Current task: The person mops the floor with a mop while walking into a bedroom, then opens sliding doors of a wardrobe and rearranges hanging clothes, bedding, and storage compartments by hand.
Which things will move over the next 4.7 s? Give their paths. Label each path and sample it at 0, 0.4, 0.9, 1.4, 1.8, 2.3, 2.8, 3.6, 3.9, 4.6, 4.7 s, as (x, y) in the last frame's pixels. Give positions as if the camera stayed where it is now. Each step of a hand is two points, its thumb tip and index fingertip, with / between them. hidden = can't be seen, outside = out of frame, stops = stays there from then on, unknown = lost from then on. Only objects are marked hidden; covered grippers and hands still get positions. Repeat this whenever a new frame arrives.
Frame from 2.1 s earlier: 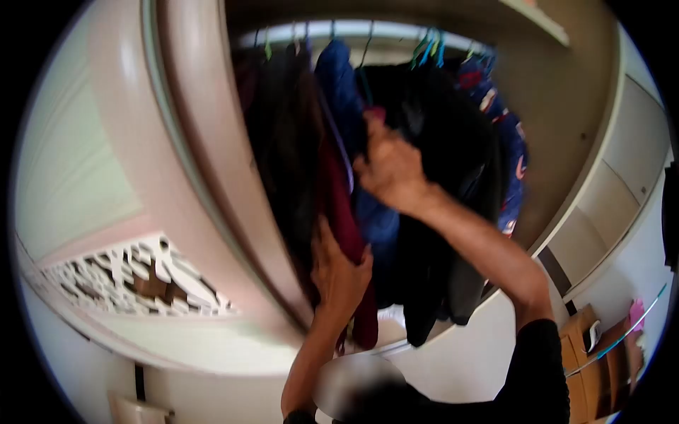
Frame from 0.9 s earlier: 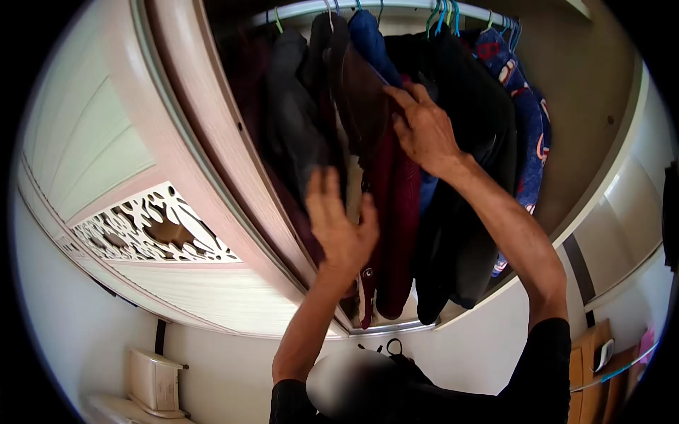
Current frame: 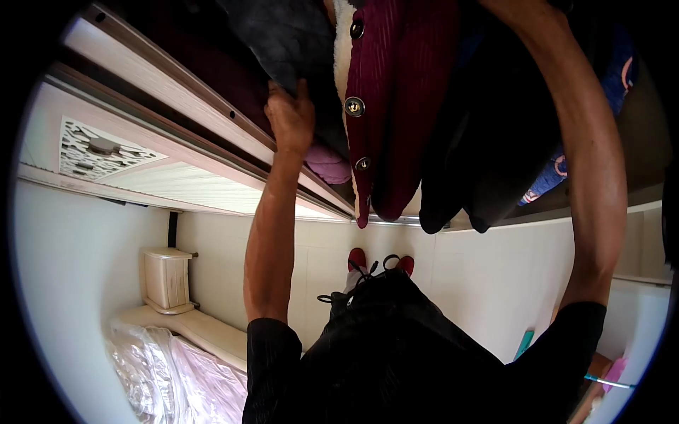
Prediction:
maroon buttoned jacket: (395, 90) (386, 65) (346, 66) (304, 60) (304, 60) hidden hidden hidden hidden hidden hidden
dark gray jacket: (284, 37) (285, 16) (228, 31) (228, 31) (228, 31) hidden hidden hidden hidden hidden hidden
sliding wardrobe door with lattice panel: (101, 148) (101, 148) (101, 148) (106, 141) (109, 138) (78, 161) hidden (63, 173) stops
sliding wardrobe door with lattice panel: hidden hidden hidden hidden hidden hidden (50, 208) (50, 208) (50, 208) (50, 208) (61, 181)
left hand: (304, 82)/(293, 79) (354, 105)/(341, 81) (244, 182)/(235, 173) (201, 189)/(203, 190) (206, 206)/(204, 198) (169, 248)/(161, 238) (154, 280)/(138, 264) (179, 279)/(179, 274) (184, 297)/(185, 294) (114, 225)/(115, 222) (110, 219)/(111, 216)
right hand: outside outside outside (183, 189)/(180, 180) (192, 208)/(193, 196) (191, 323)/(178, 311) outside (412, 315)/(418, 276) (306, 289)/(314, 285) (177, 236)/(183, 235) (169, 228)/(174, 226)

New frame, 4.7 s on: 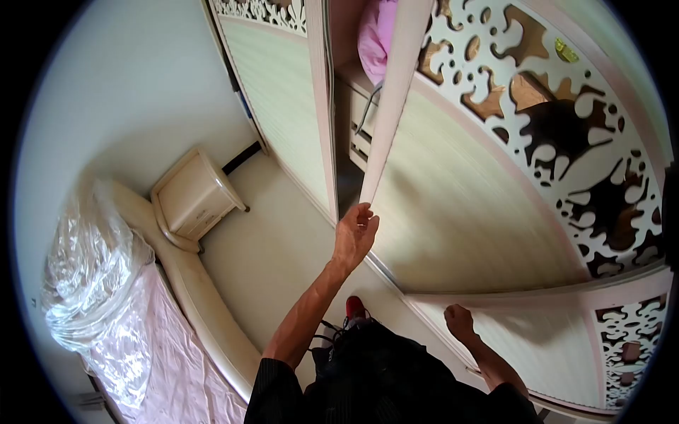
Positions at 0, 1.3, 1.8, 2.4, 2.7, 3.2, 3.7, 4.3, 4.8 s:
sliding wardrobe door with lattice panel: (552, 127) (555, 123) (594, 169) (598, 154) stops
gray strap: (367, 109) (367, 109) (367, 109) (363, 79) (349, 74) (391, 71) (424, 41) (490, 68) (424, 55)
pale pink quilt: hidden (475, 58) (475, 58) (475, 58) (475, 58) (481, 42) (474, 26) (474, 23) (491, 36)
left hand: (376, 218)/(368, 206) (408, 154)/(403, 147) (442, 174)/(442, 167) (367, 70)/(369, 78) (362, 58)/(364, 70) (367, 72)/(372, 66) (422, 59)/(428, 48) (476, 63)/(490, 58) (471, 67)/(477, 57)
right hand: (448, 311)/(449, 311) (495, 273)/(503, 284) (483, 270)/(499, 280) (445, 171)/(451, 163) (444, 113)/(452, 102) (459, 46)/(476, 60) outside/(495, 9) outside/(505, 11) (477, 20)/(488, 39)

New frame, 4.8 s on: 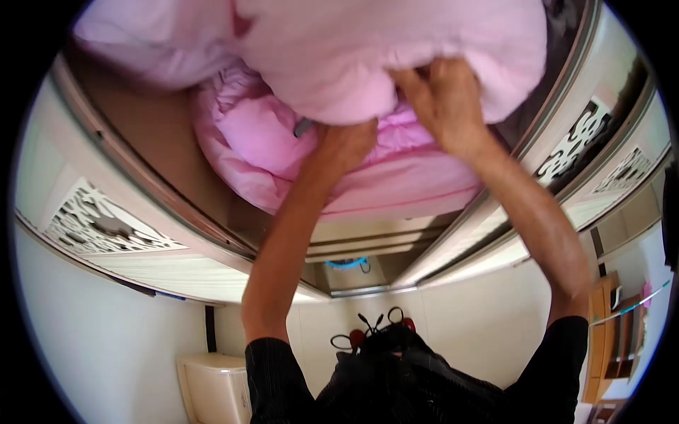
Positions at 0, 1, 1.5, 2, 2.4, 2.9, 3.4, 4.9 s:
sliding wardrobe door with lattice panel: (578, 140) (578, 140) (578, 140) (578, 140) (597, 140) (585, 128) (566, 122) (507, 161)
sliding wardrobe door with lattice panel: (101, 223) (75, 238) (75, 221) (70, 247) (87, 237) (97, 223) stops
gray strap: (303, 127) (292, 128) (283, 129) (283, 129) (283, 129) (283, 129) (283, 129) hidden
pale pink quilt: (387, 48) outside outside outside (389, 48) (389, 40) (388, 91) (433, 92)
left hand: (369, 98)/(362, 78) (191, 219)/(131, 221) (184, 224)/(119, 217) (191, 221)/(120, 217) (218, 214)/(142, 221) (367, 60)/outside (399, 38)/outside (343, 296)/(340, 292)
right hand: (383, 45)/(402, 62) (349, 125)/(336, 17) outside (251, 4)/outside (525, 184)/(554, 164) (510, 175)/(536, 158) (469, 185)/(497, 157) (401, 198)/(413, 169)

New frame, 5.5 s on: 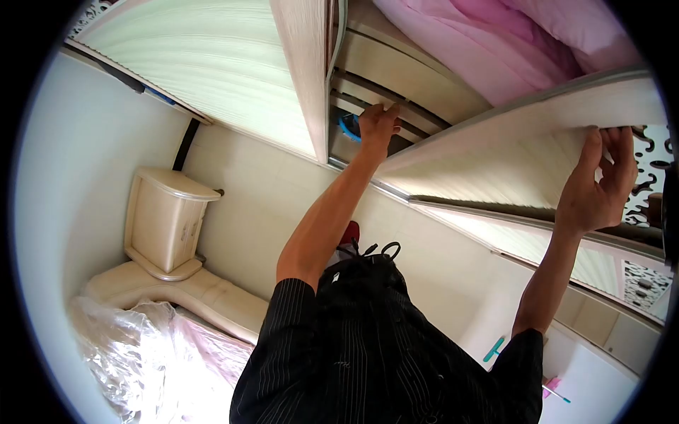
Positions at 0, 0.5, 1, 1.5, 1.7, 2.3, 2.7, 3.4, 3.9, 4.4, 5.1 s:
sliding wardrobe door with lattice panel: (647, 175) (653, 192) (650, 193) (654, 192) (655, 197) (663, 205) (662, 200) (654, 191) (658, 218) (654, 230) (612, 217)
wooden drawer with keyhole: (403, 76) (403, 76) (403, 76) (403, 76) (434, 94) (434, 103) (428, 96) (423, 95) (440, 113) (442, 122) (423, 120)
plain wooden drawer: (393, 109) (397, 112) (392, 120) (399, 110) (410, 139) stops
left hand: (395, 109)/(392, 109) (391, 99)/(379, 97) (385, 106)/(372, 108) (395, 101)/(381, 99) (396, 96)/(393, 95) (409, 102)/(412, 98) (412, 105)/(414, 103) (408, 105)/(411, 101) (408, 103)/(412, 98) (410, 105)/(415, 96) (358, 130)/(357, 131)
right hand: (595, 129)/(621, 121) (604, 150)/(630, 148) (603, 148)/(629, 146) (600, 146)/(628, 144) (600, 147)/(629, 146) (572, 129)/(635, 146) (563, 117)/(634, 146) (577, 138)/(636, 162) (598, 178)/(640, 202) (608, 204)/(618, 202) (609, 205)/(616, 204)

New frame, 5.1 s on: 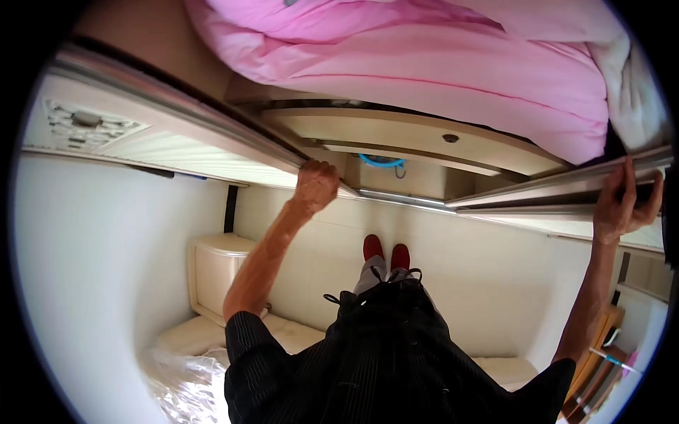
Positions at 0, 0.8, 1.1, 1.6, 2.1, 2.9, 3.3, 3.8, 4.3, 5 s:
sliding wardrobe door with lattice panel: (631, 178) hidden hidden hidden hidden hidden hidden (661, 189) (658, 189) (644, 191)
sliding wardrobe door with lattice panel: (87, 123) (101, 140) (97, 140) (92, 135) (87, 129) stops
wooden drawer with keyhole: (403, 131) (403, 131) (403, 131) (403, 131) (435, 141) (451, 156) (448, 155) (426, 159) (432, 161) (420, 162)
left hand: (336, 176)/(334, 177) (316, 175)/(314, 175) (319, 172)/(316, 177) (332, 169)/(328, 167) (427, 144)/(428, 118) (415, 151)/(408, 133) (413, 151)/(406, 135) (409, 160)/(391, 142) (412, 160)/(394, 141) (273, 142)/(276, 134)
right hand: (625, 162)/(632, 157) (628, 176)/(632, 167) (636, 183)/(641, 175) (641, 185)/(645, 177) (632, 181)/(641, 177) (631, 189)/(630, 182) (630, 181)/(630, 171) (631, 181)/(630, 169) (625, 176)/(627, 174) (625, 178)/(627, 175)

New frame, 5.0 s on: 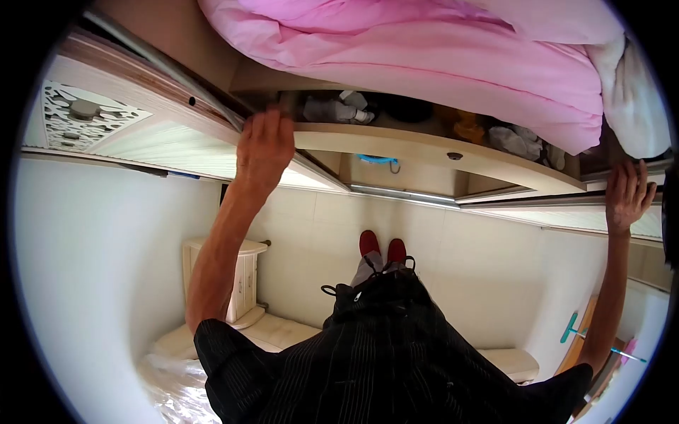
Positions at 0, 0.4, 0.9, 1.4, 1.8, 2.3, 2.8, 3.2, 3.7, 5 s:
sliding wardrobe door with lattice panel: (639, 178) (647, 172) hidden (651, 172) (636, 177) hidden hidden (659, 181) (661, 176) hidden
wooden drawer with keyhole: (424, 148) (424, 148) (449, 159) (436, 162) (423, 138) (474, 144) (477, 143) (469, 123) (456, 131) (456, 131)
left hand: (277, 133)/(281, 125) (284, 129)/(287, 115) (417, 161)/(402, 142) (419, 164)/(401, 143) (415, 147)/(401, 126) (409, 141)/(394, 120) (439, 172)/(432, 166) (441, 123)/(435, 124) (317, 176)/(306, 169) (334, 185)/(316, 164)
right hand: (620, 166)/(622, 163) (620, 168)/(623, 162) (621, 165)/(623, 163) (619, 165)/(621, 160) (620, 165)/(622, 160) (622, 172)/(624, 175) (622, 175)/(624, 180) (625, 173)/(627, 176) (633, 204)/(644, 201) (556, 176)/(598, 174)

